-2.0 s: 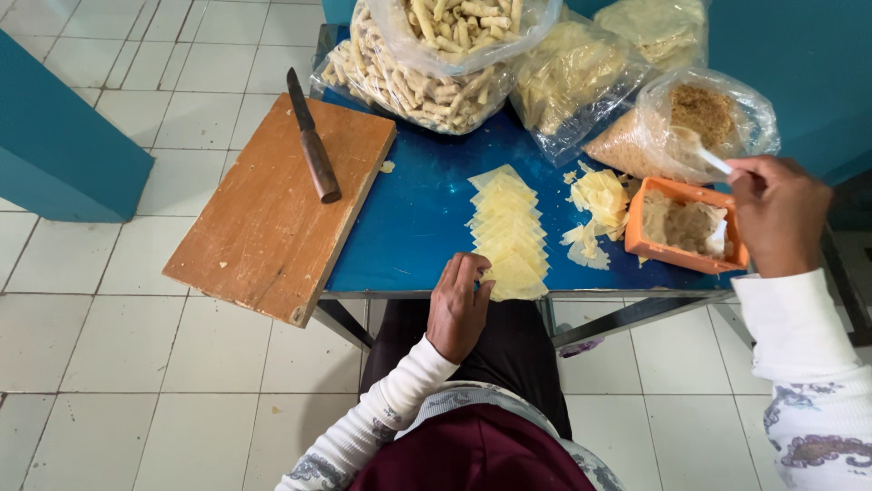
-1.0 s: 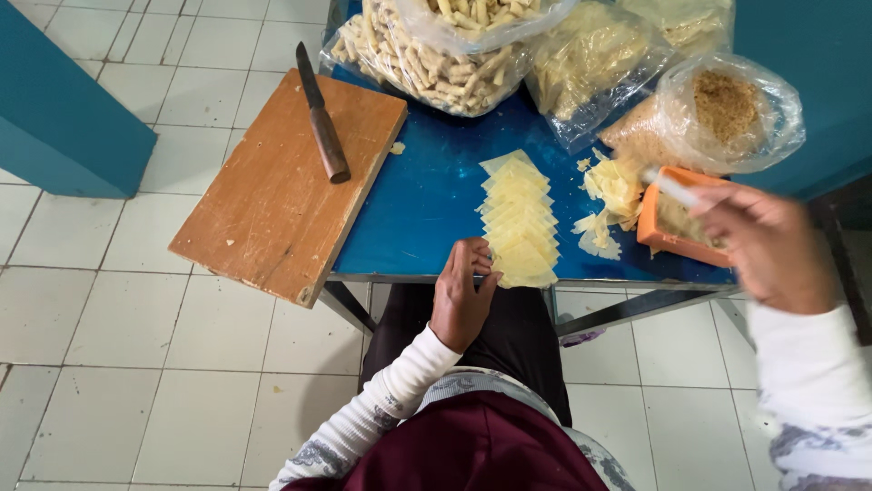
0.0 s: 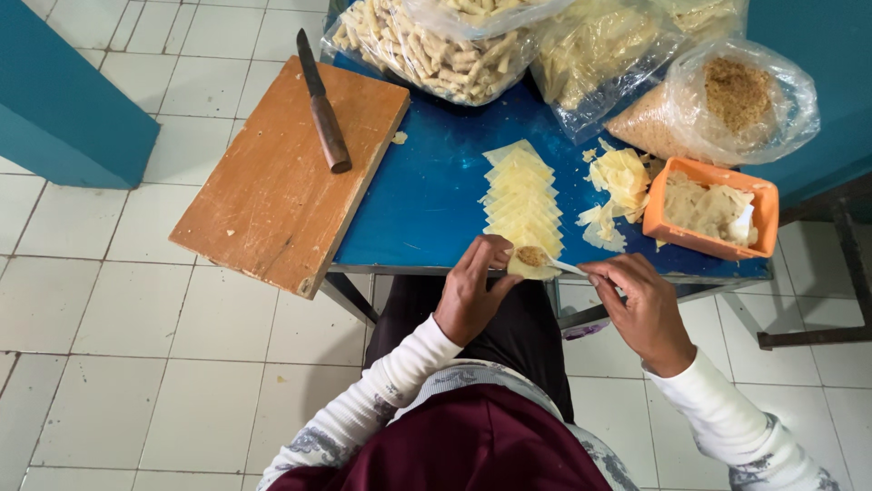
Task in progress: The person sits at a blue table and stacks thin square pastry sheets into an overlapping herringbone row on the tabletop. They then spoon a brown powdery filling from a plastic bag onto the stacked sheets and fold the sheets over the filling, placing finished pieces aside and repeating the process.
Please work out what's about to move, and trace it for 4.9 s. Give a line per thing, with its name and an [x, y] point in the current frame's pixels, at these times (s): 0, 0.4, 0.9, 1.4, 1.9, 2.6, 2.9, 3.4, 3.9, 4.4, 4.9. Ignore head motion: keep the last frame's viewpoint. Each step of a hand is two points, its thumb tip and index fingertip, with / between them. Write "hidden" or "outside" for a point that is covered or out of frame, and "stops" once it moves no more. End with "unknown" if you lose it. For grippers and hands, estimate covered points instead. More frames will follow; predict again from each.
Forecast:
white plastic spoon: [556, 263] [555, 264] [556, 272] [763, 107] [731, 123] stops
left hand: [518, 279]/[508, 248] [522, 283]/[521, 249] [523, 282]/[513, 248] [521, 280]/[512, 248] [520, 281]/[511, 252] [521, 281]/[518, 263] [514, 264]/[513, 265] [516, 258]/[515, 258] [515, 261]/[511, 257] [517, 265]/[516, 253] [516, 262]/[516, 248]
right hand: [592, 277]/[584, 264] [599, 281]/[585, 265] [601, 293]/[590, 277] [808, 147]/[791, 131] [552, 312]/[555, 287] [534, 282]/[534, 261] [538, 262]/[541, 255] [528, 270]/[531, 261] [526, 270]/[532, 260] [525, 259]/[532, 250] [526, 258]/[528, 247]

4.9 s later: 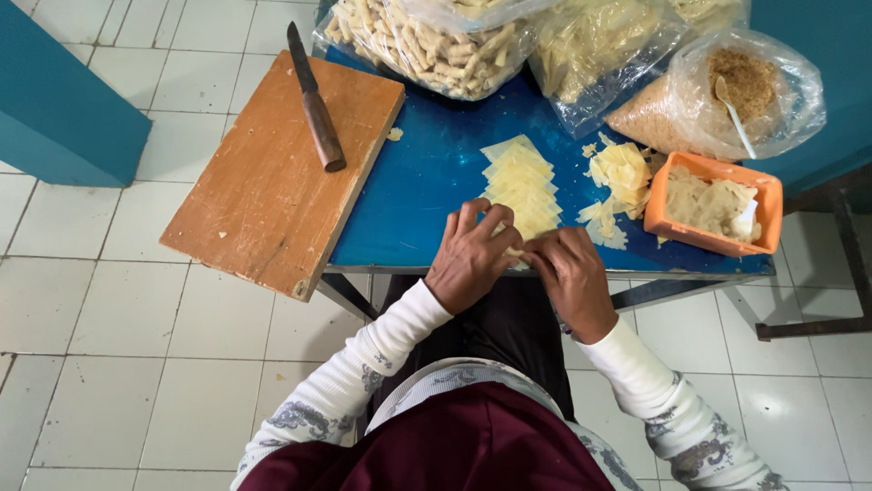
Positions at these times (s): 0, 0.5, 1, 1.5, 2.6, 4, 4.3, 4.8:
white plastic spoon: [734, 116] [734, 116] [734, 116] [734, 116] [734, 116] [754, 124] stops
thin yellow pastry sheet: [518, 252] [519, 250] [524, 225] [541, 220] hidden hidden hidden hidden
left hand: [515, 258]/[515, 245] [513, 260]/[512, 238] [512, 289]/[517, 258] [514, 282]/[520, 254] [496, 251]/[479, 222] [498, 255]/[494, 238] stops
right hand: [525, 255]/[528, 243] [541, 260]/[529, 239] [562, 233]/[530, 190] [553, 227]/[557, 182] outside [784, 150]/[782, 139] [791, 148]/[787, 140] [788, 149]/[789, 141]

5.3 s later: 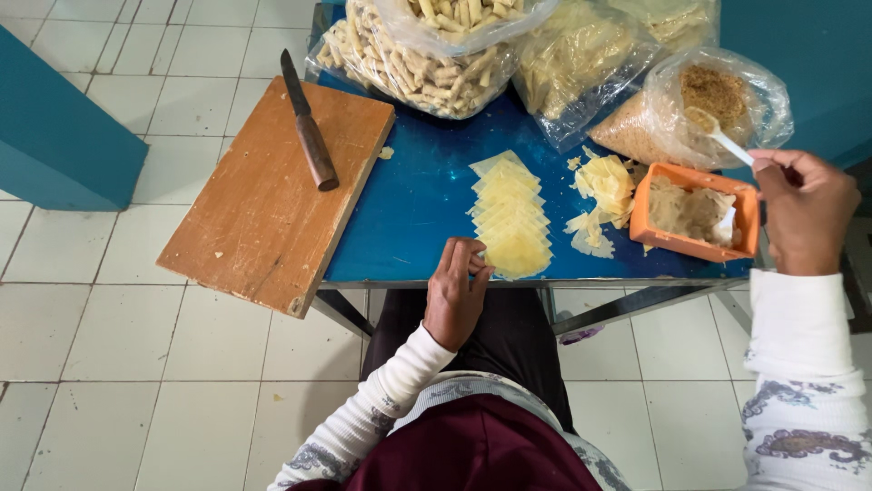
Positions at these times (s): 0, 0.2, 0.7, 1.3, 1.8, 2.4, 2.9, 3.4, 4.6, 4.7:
white plastic spoon: [721, 138] [731, 132] [552, 246] [542, 254] [543, 252] [545, 253] [572, 232] [702, 122] [708, 135] [708, 135]
left hand: [488, 269]/[482, 249] [488, 269]/[482, 249] [493, 268]/[480, 240] [499, 261]/[489, 231] [499, 263]/[492, 231] [499, 264]/[494, 232] [506, 285]/[501, 238] [508, 284]/[508, 239] [513, 287]/[509, 245] [513, 287]/[509, 248]
right hand: [759, 162]/[753, 154] [772, 164]/[765, 157] [601, 258]/[590, 250] [583, 256]/[581, 249] [584, 254]/[581, 247] [584, 256]/[582, 250] [620, 252]/[610, 241] [728, 125]/[720, 121] [541, 275]/[536, 250] [536, 275]/[531, 254]

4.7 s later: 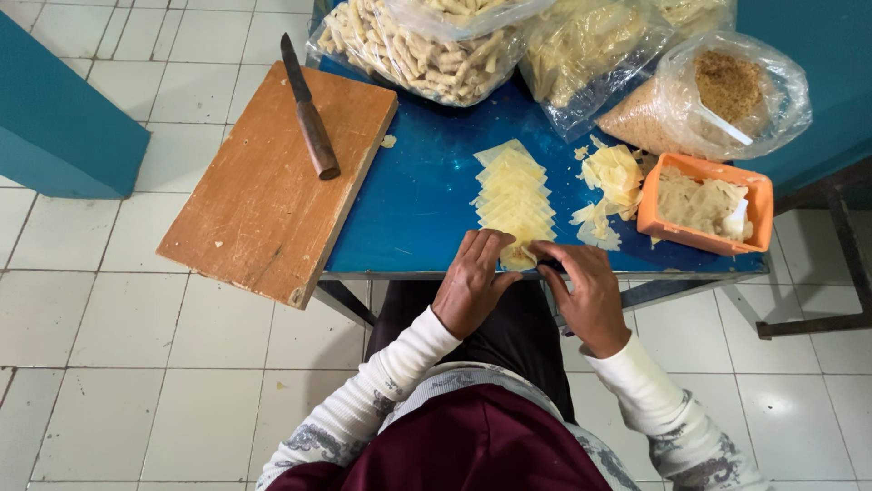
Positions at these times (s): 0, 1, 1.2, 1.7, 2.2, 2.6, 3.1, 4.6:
thin yellow pastry sheet: [519, 252] [518, 249] [517, 252] [518, 257] [517, 256] [518, 249] [518, 247] [516, 221]
left hand: [517, 279]/[513, 239] [507, 237]/[507, 237] [508, 235]/[507, 237] [515, 258]/[510, 248] [514, 246]/[510, 239] [515, 241]/[508, 238] [513, 243]/[509, 237] [515, 280]/[517, 242]
right hand: [540, 266]/[536, 245] [538, 251]/[528, 237] [541, 254]/[528, 247] [528, 253]/[527, 245] [525, 252]/[527, 244] [527, 245]/[529, 234] [525, 244]/[524, 234] [525, 224]/[518, 213]

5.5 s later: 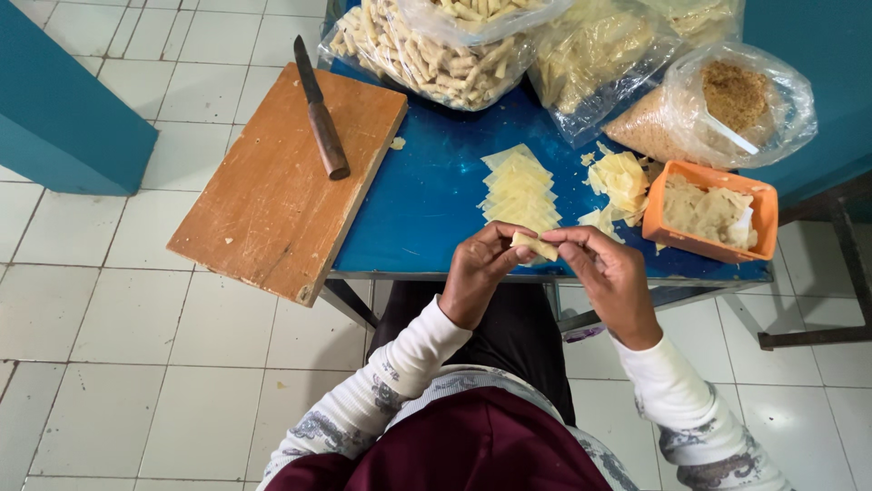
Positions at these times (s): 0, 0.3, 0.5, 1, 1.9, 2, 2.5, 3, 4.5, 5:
white plastic spoon: [726, 132] [726, 132] [726, 132] [691, 115] [726, 127] [720, 135] [739, 131] [718, 137] [555, 249] [717, 121]
thin yellow pastry sheet: [534, 245] [528, 246] [521, 223] hidden hidden hidden hidden hidden hidden hidden
left hand: [526, 248]/[532, 236] [524, 247]/[528, 241] [521, 224]/[522, 219] [518, 17]/outside [497, 251]/[480, 242] [495, 250]/[483, 245] [486, 244]/[481, 247] [493, 242]/[492, 243] [507, 245]/[507, 218] [514, 263]/[512, 231]
right hand: [560, 247]/[549, 236] [545, 256]/[546, 245] [560, 257]/[570, 237] [647, 144]/[646, 135] [752, 143]/[744, 143] [743, 145]/[734, 146] [765, 151]/[756, 144] [751, 156]/[741, 149] [594, 260]/[587, 250] [742, 118]/[732, 114]

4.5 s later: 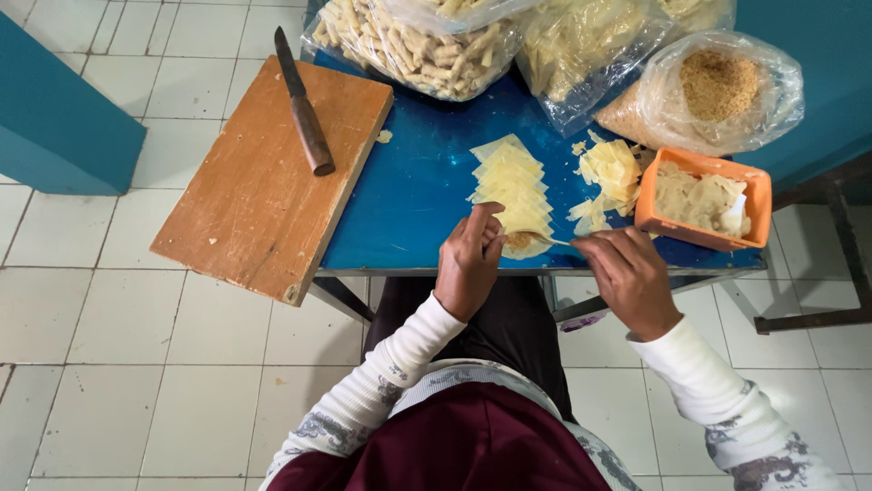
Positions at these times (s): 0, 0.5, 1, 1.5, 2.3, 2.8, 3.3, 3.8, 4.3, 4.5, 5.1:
white plastic spoon: [548, 240] [711, 106] [719, 111] stops
thin yellow pastry sheet: [522, 241] [522, 241] [522, 241] [519, 241] [521, 234] [516, 237] [514, 240] [516, 233] [516, 230] [517, 226] [511, 201]
left hand: [500, 237]/[499, 209] [508, 255]/[505, 222] [505, 260]/[505, 227] [508, 260]/[507, 226] [505, 237]/[507, 234] [508, 246]/[510, 233] [514, 243]/[511, 234] [512, 230]/[511, 228] [515, 227]/[511, 219] [518, 227]/[512, 219] [516, 265]/[515, 228]
right hand: [588, 250]/[581, 241] [736, 102]/[726, 98] [549, 253]/[562, 236] [550, 244]/[549, 232] [536, 229]/[537, 224] [526, 243]/[529, 228] [526, 241]/[528, 230] [525, 234]/[529, 227] [524, 230]/[529, 222] [527, 231]/[526, 219] [556, 205]/[519, 173]

